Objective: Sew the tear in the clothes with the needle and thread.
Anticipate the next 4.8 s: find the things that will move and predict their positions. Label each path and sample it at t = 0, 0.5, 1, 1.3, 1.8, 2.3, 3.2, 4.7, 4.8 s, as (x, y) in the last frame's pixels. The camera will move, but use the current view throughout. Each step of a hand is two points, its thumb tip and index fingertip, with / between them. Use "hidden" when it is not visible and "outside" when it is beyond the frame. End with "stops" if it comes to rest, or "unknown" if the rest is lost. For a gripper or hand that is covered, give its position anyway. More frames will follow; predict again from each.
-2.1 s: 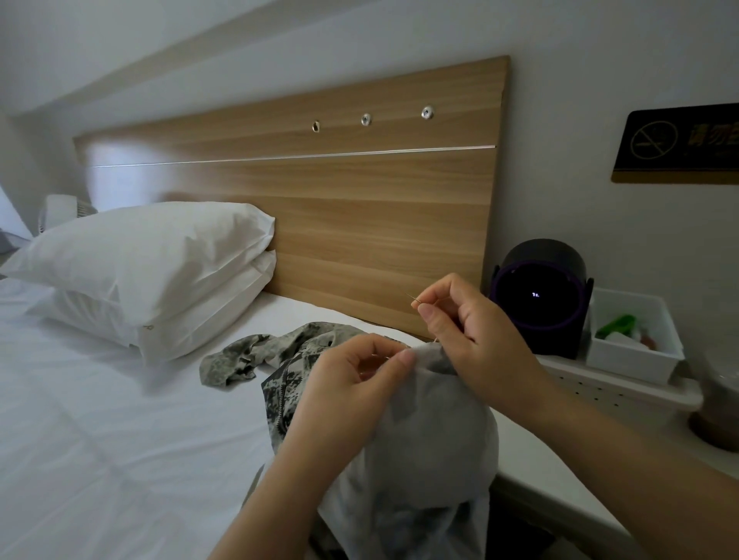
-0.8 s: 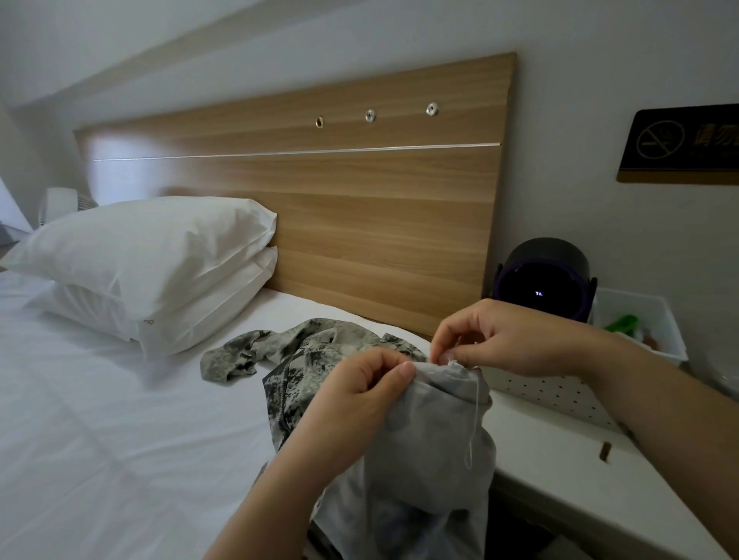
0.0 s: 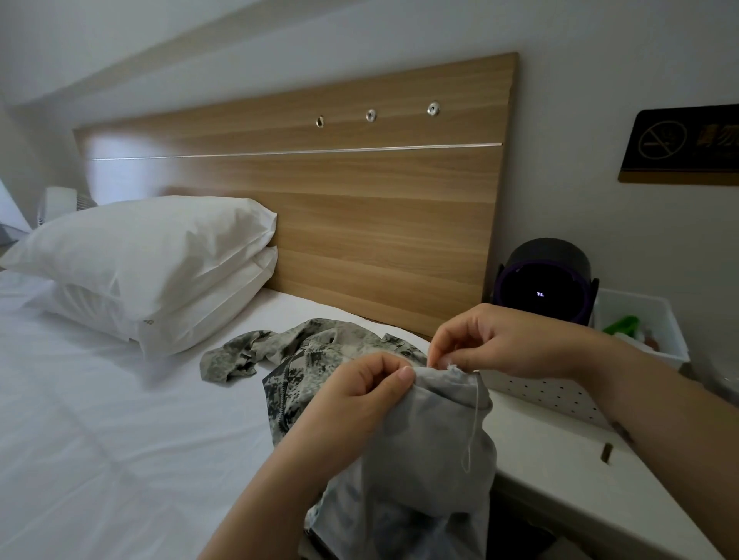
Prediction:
gray patterned garment: (393, 445) (393, 446) (394, 439) (393, 438) (386, 430) stops
sewing needle with white thread: (430, 366) (427, 371) (408, 377) (399, 371) (509, 205) (390, 332) (523, 195) (374, 350) (387, 396)
left hand: (414, 367)/(421, 394) (419, 371)/(425, 395) (413, 355)/(419, 377) (403, 354)/(417, 365) (355, 337)/(374, 350) (369, 335)/(389, 347) (347, 345)/(362, 353) (366, 338)/(378, 350) (366, 341)/(376, 352)
right hand: (434, 361)/(422, 373) (436, 368)/(420, 380) (411, 349)/(402, 336) (411, 367)/(398, 360) (517, 210)/(512, 210) (376, 338)/(385, 328) (457, 202)/(454, 206) (366, 361)/(377, 370) (375, 390)/(381, 399)

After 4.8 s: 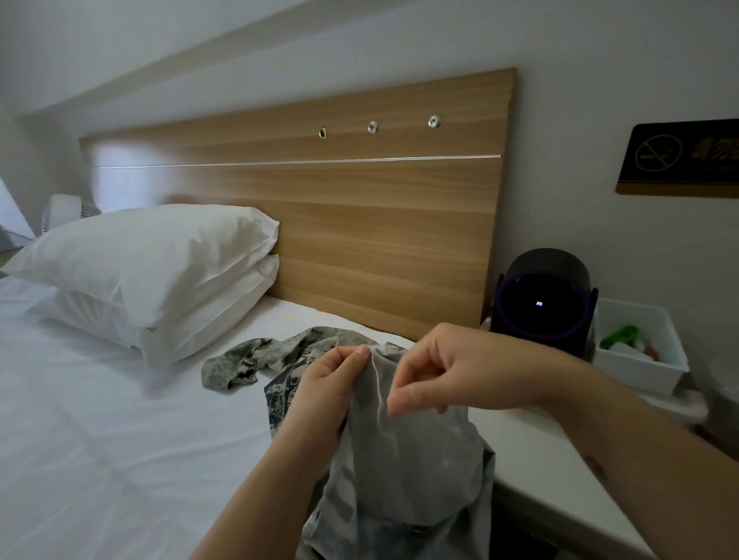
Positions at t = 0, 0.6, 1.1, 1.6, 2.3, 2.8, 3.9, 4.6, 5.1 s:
gray patterned garment: (387, 439) (388, 431) (400, 390) (396, 392) (356, 342) (300, 199) (341, 417) (354, 411) (361, 407)
sewing needle with white thread: (389, 404) (402, 323) (415, 240) (415, 239) (444, 199) (407, 110) (391, 309) (412, 311) (425, 307)
left hand: (368, 349)/(378, 361) (377, 336)/(379, 355) (364, 314)/(369, 311) (397, 332)/(372, 326) (256, 301)/(254, 306) (156, 102)/(169, 87) (365, 360)/(350, 341) (350, 342)/(348, 362) (364, 347)/(360, 358)
right hand: (377, 399)/(383, 407) (393, 334)/(408, 339) (384, 246)/(402, 256) (382, 240)/(400, 251) (429, 193)/(441, 209) (395, 99)/(404, 128) (361, 308)/(378, 316) (378, 320)/(398, 323) (395, 315)/(415, 320)

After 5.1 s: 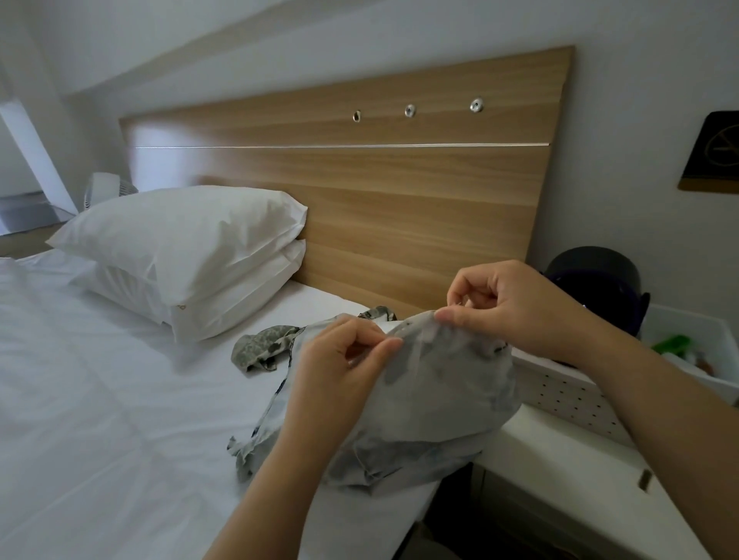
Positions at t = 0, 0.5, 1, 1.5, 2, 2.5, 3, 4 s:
gray patterned garment: (390, 404) (389, 406) (393, 408) (385, 420) (380, 419) (382, 421) (391, 420) (392, 418)
sewing needle with white thread: (464, 304) (464, 307) (461, 328) (415, 350) (415, 360) (412, 360) (405, 344) (425, 304)
left hand: (396, 342)/(391, 352) (394, 334)/(406, 343) (413, 346)/(422, 357) (406, 343)/(416, 356) (397, 345)/(407, 355) (398, 342)/(404, 356) (397, 345)/(403, 358) (416, 348)/(426, 359)
right hand: (431, 311)/(452, 317) (431, 322)/(453, 326) (431, 338)/(447, 342) (409, 340)/(398, 340) (407, 361)/(419, 372) (405, 361)/(413, 368) (398, 350)/(407, 350) (412, 300)/(412, 317)

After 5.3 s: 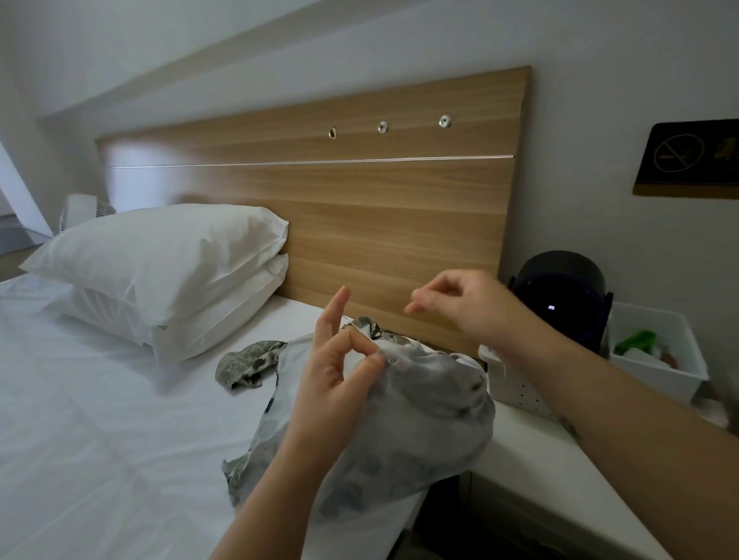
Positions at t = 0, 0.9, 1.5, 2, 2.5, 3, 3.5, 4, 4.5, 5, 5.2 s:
sewing needle with white thread: (411, 306) (404, 304) (403, 335) (405, 358) (404, 365) (404, 368) (399, 357) (389, 360) (476, 226) (375, 337) (384, 339)
left hand: (383, 359)/(387, 370) (381, 360)/(382, 375) (380, 358)/(385, 372) (389, 379)/(396, 379) (388, 372)/(396, 375) (393, 370)/(401, 379) (390, 363)/(399, 377) (393, 355)/(406, 368) (357, 341)/(359, 356) (366, 338)/(371, 354) (371, 338)/(379, 356)
right hand: (407, 290)/(410, 302) (401, 297)/(411, 299) (391, 333)/(407, 344) (410, 356)/(405, 365) (417, 361)/(405, 364) (410, 357)/(398, 368) (401, 360)/(390, 354) (388, 361)/(387, 359) (482, 232)/(475, 230) (369, 339)/(367, 330) (379, 335)/(379, 341)

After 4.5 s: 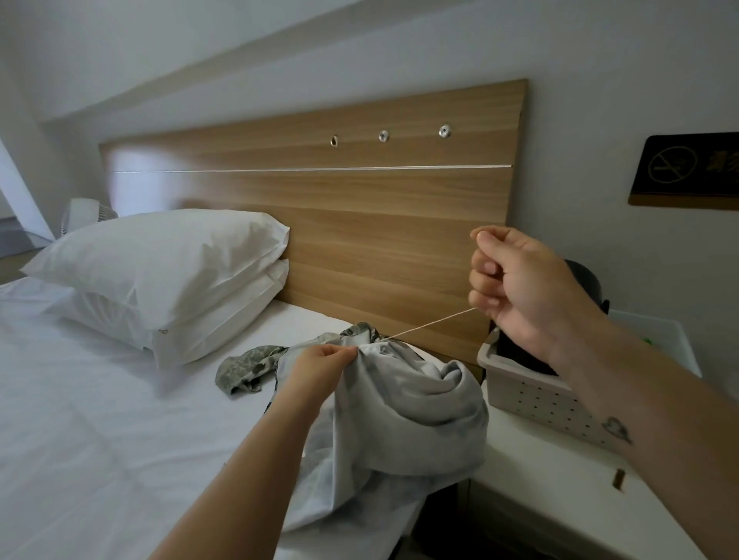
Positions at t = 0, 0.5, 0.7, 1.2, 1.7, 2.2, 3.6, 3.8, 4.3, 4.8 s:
sewing needle with white thread: (475, 234) (375, 342) (384, 345) (413, 253) (384, 340) (379, 340) (392, 344) (405, 327) (415, 346) (395, 367)
left hand: (357, 346)/(359, 361) (366, 343)/(371, 359) (371, 343)/(379, 361) (360, 350)/(362, 355) (358, 344)/(362, 354) (363, 337)/(370, 350) (361, 338)/(370, 350) (352, 330)/(362, 348) (368, 372)/(370, 383) (376, 374)/(375, 388)
right hand: (481, 240)/(473, 238) (369, 344)/(367, 336) (379, 341)/(379, 347) (411, 247)/(414, 254) (383, 338)/(380, 345) (381, 340)/(380, 346) (384, 340)/(400, 374) (397, 336)/(404, 339) (406, 351)/(420, 352) (420, 337)/(426, 327)

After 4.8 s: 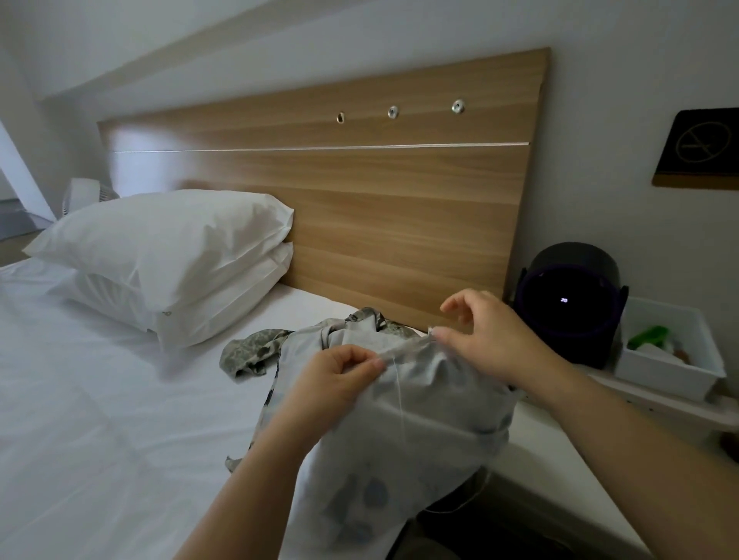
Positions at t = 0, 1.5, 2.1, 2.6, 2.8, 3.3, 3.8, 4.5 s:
sewing needle with white thread: (404, 352) (395, 362) (388, 367) (399, 327) (415, 305) (443, 302) (440, 243) (536, 277)
left hand: (385, 360)/(383, 373) (387, 360)/(394, 363) (378, 344)/(387, 346) (402, 352)/(409, 352) (400, 352)/(406, 357) (389, 342)/(392, 355) (411, 382)/(415, 388) (372, 344)/(378, 352)
right hand: (431, 322)/(436, 312) (399, 365)/(396, 375) (389, 370)/(381, 364) (395, 336)/(393, 345) (402, 310)/(402, 321) (438, 297)/(440, 308) (439, 252)/(440, 263) (492, 302)/(494, 309)

